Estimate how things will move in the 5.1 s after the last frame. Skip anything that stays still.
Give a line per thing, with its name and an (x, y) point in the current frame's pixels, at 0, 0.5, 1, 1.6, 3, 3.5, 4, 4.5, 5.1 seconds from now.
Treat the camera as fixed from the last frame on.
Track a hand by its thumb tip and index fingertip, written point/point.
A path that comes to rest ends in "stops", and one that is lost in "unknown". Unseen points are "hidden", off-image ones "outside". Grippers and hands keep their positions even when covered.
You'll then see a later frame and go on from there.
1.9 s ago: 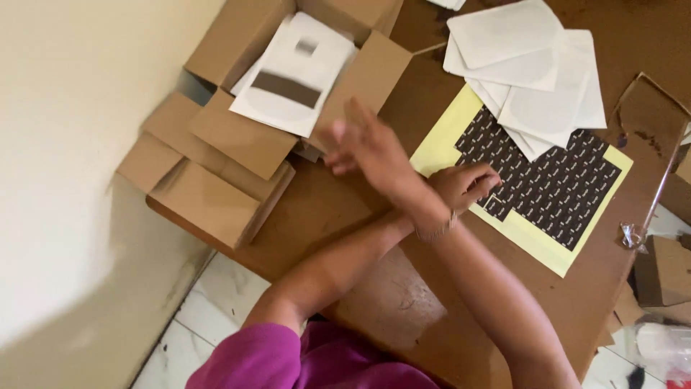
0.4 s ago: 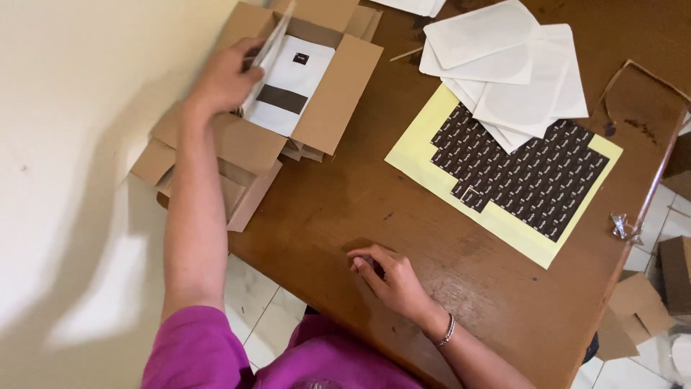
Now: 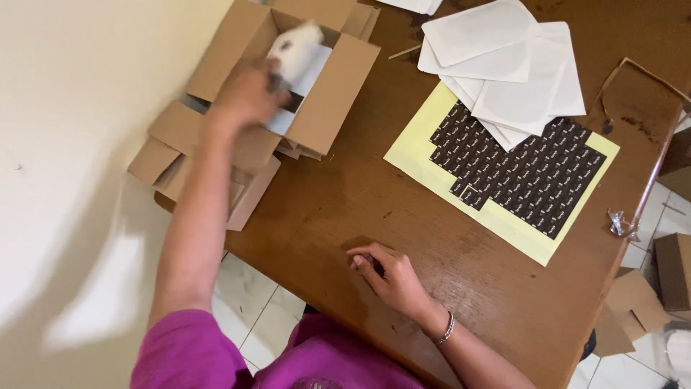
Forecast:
stack of white window pouches: (294, 65) (275, 72) (231, 36) (498, 164) (513, 163) (528, 154) (536, 160) (324, 61) (302, 71)
small bunch of white window pouches: hidden hidden hidden (446, 138) (394, 105) (320, 52) (494, 101) stops
left hand: (280, 101)/(275, 64) (286, 88)/(294, 45) (199, 45)/outside (462, 192)/(453, 160) (381, 123)/(388, 132) (312, 90)/(321, 85) (487, 180)/(475, 131) (309, 98)/(279, 72) (348, 145)/(342, 88)
right hand: (358, 264)/(349, 255) (357, 270)/(350, 260) (372, 260)/(364, 248) (504, 208)/(530, 189) (506, 191)/(528, 177) (529, 196)/(547, 185) (535, 204)/(565, 189) (489, 204)/(494, 184) (476, 207)/(471, 196)

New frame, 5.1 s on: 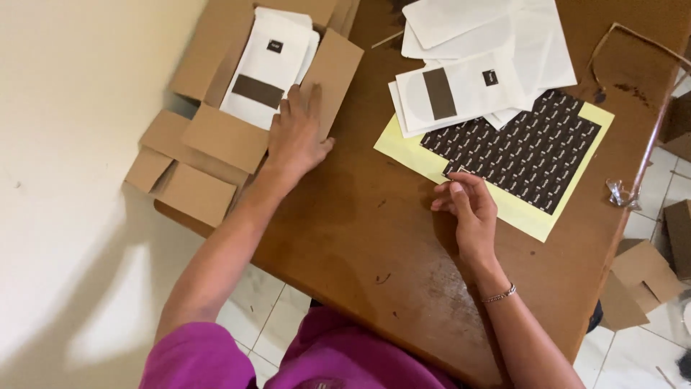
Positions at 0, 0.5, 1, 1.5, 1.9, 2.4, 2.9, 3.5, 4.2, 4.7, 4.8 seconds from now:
open brown cardboard box: (265, 86) (402, 190) (423, 204) (438, 223) (442, 220) (440, 224) (438, 229) (434, 240) (430, 231) (423, 231) (423, 233)
stack of white window pouches: (270, 70) (397, 183) (412, 192) (430, 220) (434, 215) (433, 217) (433, 219) (425, 232) (419, 231) (409, 228) (409, 231)
left hand: (327, 139)/(312, 82) (396, 327)/(417, 244) (429, 122)/(423, 91) (410, 135)/(411, 124) (375, 99)/(406, 103) (361, 94)/(412, 92) (363, 94)/(416, 112) (343, 90)/(409, 110) (341, 92)/(408, 106) (336, 97)/(397, 101) (338, 97)/(398, 96)
right hand: (457, 186)/(451, 176) (522, 177)/(483, 152) (602, 193)/(537, 145) (590, 184)/(545, 148) (580, 191)/(540, 162) (565, 193)/(531, 174) (557, 191)/(525, 184) (542, 159)/(511, 170) (495, 162)/(498, 155) (481, 172)/(482, 158) (484, 173)/(482, 159)

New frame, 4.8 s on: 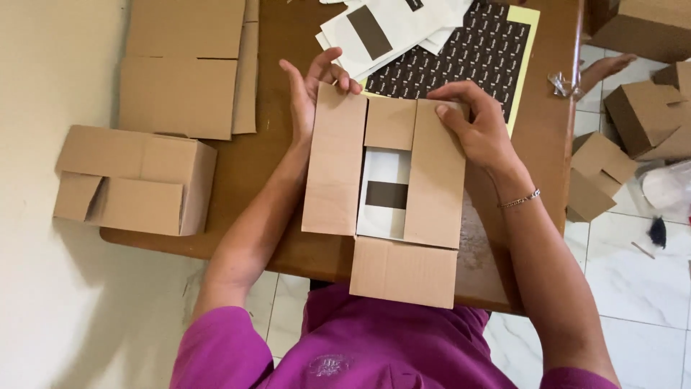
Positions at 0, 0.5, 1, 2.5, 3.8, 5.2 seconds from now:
open brown cardboard box: (397, 182) (404, 184) (401, 184) (390, 169) (399, 177) (418, 178)
stack of white window pouches: (385, 187) (387, 189) (392, 189) (377, 166) (387, 182) hidden
left hand: (281, 66)/(340, 52) (345, 80)/(379, 76) (342, 82)/(362, 99) (293, 66)/(348, 93) (368, 105)/(373, 72) (378, 150)/(380, 100)
right hand: (441, 109)/(436, 95) (443, 110)/(439, 99) (431, 116)/(435, 100) (417, 128)/(423, 107) (442, 111)/(421, 127) (450, 168)/(488, 125)

